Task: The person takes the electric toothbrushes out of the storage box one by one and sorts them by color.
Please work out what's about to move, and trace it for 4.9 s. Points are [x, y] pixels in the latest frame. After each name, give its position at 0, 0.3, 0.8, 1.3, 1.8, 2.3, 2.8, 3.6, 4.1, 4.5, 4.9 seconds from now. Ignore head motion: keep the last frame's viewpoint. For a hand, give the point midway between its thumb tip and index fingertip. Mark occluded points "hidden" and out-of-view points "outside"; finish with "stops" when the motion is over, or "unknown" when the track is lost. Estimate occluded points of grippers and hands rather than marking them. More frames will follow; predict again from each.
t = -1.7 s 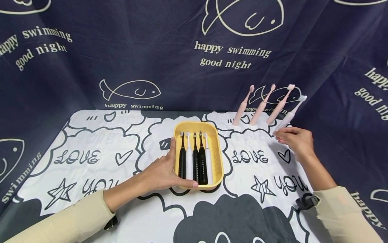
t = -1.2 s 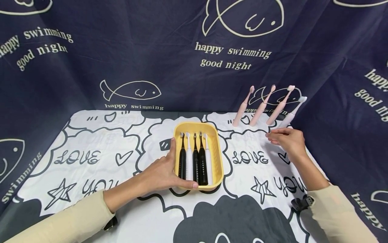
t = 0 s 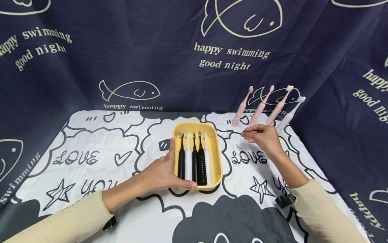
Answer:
right hand: [248, 132] [242, 132] [233, 134] [223, 135] [217, 138] [210, 141] [210, 141] [210, 151] [207, 146] stops

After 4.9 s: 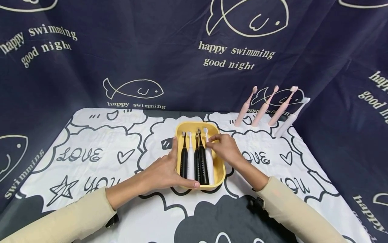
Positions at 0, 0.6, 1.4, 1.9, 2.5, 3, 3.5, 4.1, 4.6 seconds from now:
white electric toothbrush: [209, 158] [215, 151] [217, 144] [219, 143] [221, 138] [228, 129] [241, 121] [252, 118] [260, 117]
right hand: [211, 144] [219, 135] [224, 128] [224, 127] [228, 126] [237, 117] [251, 109] [264, 107] [269, 107]

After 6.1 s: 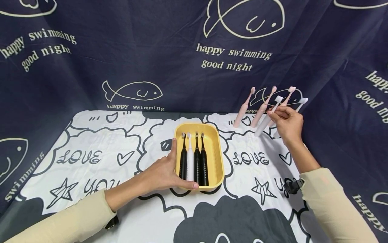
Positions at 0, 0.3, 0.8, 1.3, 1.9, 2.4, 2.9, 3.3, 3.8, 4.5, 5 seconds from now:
right hand: [275, 111] [274, 112] [274, 114] [275, 116] [274, 123] [267, 130] [255, 131] [249, 131] [242, 132] [233, 129] [227, 129]

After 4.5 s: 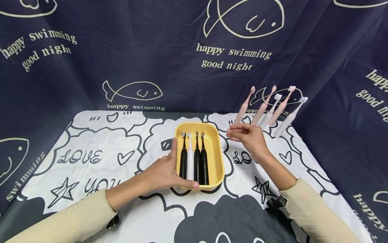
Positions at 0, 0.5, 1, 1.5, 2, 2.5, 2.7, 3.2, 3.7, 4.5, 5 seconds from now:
white electric toothbrush: [190, 160] [190, 160] [190, 160] [190, 160] [190, 160] [190, 160] [190, 160] [190, 160] [190, 159] [193, 155] [197, 154]
right hand: [233, 129] [227, 128] [218, 129] [209, 133] [197, 139] [193, 144] [193, 145] [194, 146] [194, 147] [194, 140] [201, 137]

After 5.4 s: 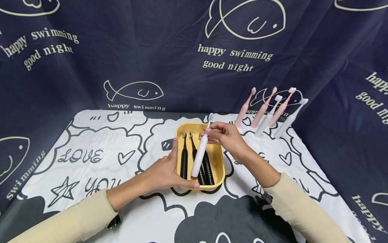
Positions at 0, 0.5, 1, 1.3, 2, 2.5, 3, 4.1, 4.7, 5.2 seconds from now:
white electric toothbrush: [202, 148] [209, 141] [217, 135] [221, 133] [234, 126] [244, 125] [250, 125] [248, 121] stops
right hand: [208, 131] [217, 123] [226, 119] [230, 116] [243, 110] [256, 109] [262, 110] [258, 108] [254, 113] [253, 117]

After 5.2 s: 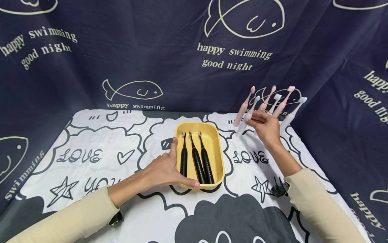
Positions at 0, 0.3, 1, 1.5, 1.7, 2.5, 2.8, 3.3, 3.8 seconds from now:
right hand: [253, 116] [253, 118] [253, 126] [241, 133] [236, 134] [223, 134] [217, 135] [208, 139] [205, 153]

